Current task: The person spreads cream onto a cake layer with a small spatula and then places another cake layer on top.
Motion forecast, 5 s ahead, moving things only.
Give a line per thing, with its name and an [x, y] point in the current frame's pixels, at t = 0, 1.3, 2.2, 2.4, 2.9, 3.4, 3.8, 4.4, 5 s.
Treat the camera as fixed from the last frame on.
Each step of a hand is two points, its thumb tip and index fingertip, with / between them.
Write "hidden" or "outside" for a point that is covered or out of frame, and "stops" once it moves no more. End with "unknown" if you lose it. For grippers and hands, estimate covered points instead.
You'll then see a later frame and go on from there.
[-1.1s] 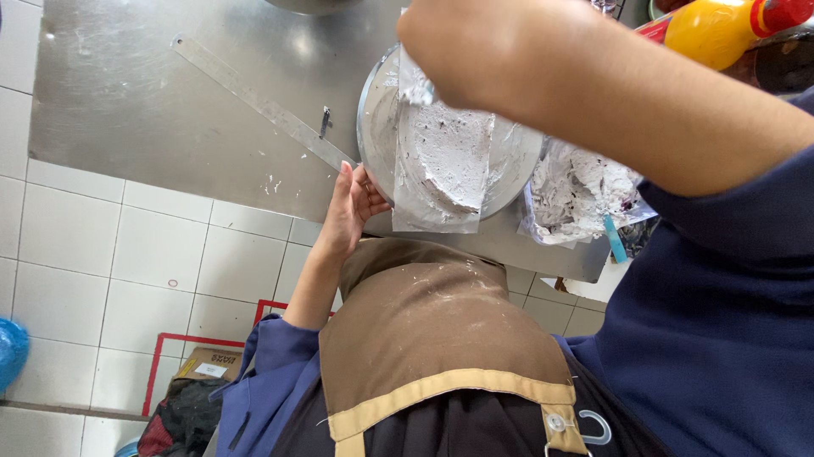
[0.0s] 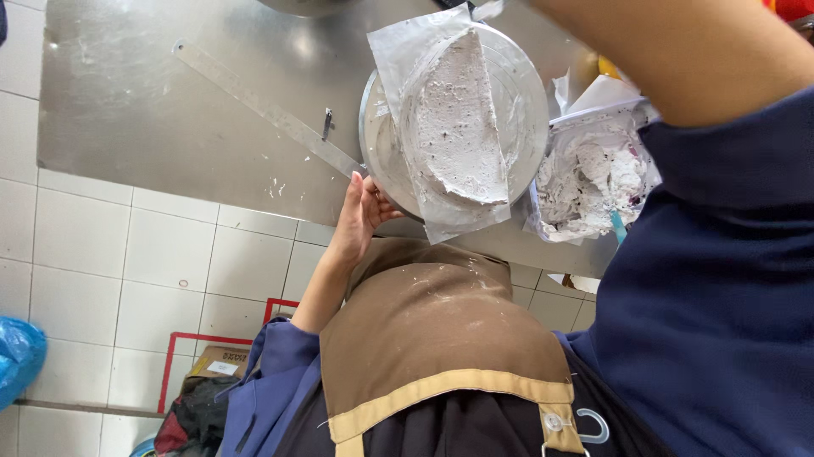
round metal cake turntable: [454, 123] [467, 164] [461, 153] [468, 151] stops
cream-covered half-round cake on parchment: [454, 123] [477, 154] [472, 139] [483, 136] stops
left hand: [351, 174]/[399, 183] [317, 141]/[373, 134] [318, 99]/[363, 99] [318, 98]/[358, 96] [313, 105]/[350, 99] [307, 106]/[343, 99] [305, 108]/[338, 98] [313, 108]/[332, 94] [310, 109]/[330, 96]
right hand: [546, 78]/[541, 57] [611, 244]/[633, 248] [543, 0]/outside outside outside outside outside outside outside

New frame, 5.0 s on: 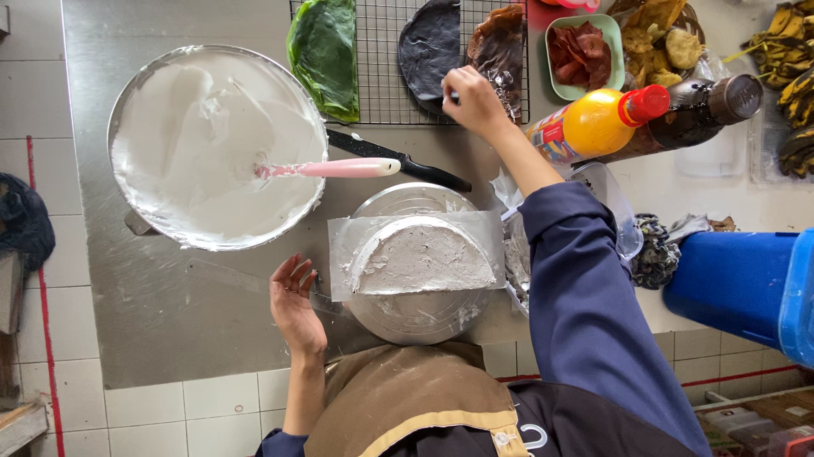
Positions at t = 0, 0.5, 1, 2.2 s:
dark half-round crepe layer: [430, 52] [431, 50] [436, 21] hidden
dark half-round crepe layer: hidden hidden [427, 72] [438, 41]
left hand: [278, 284]/[292, 260] [274, 287]/[289, 262] [310, 288]/[312, 269] [400, 55]/[408, 59]
right hand: [447, 98]/[450, 94] [453, 72]/[448, 78] [468, 21]/[455, 19] unknown

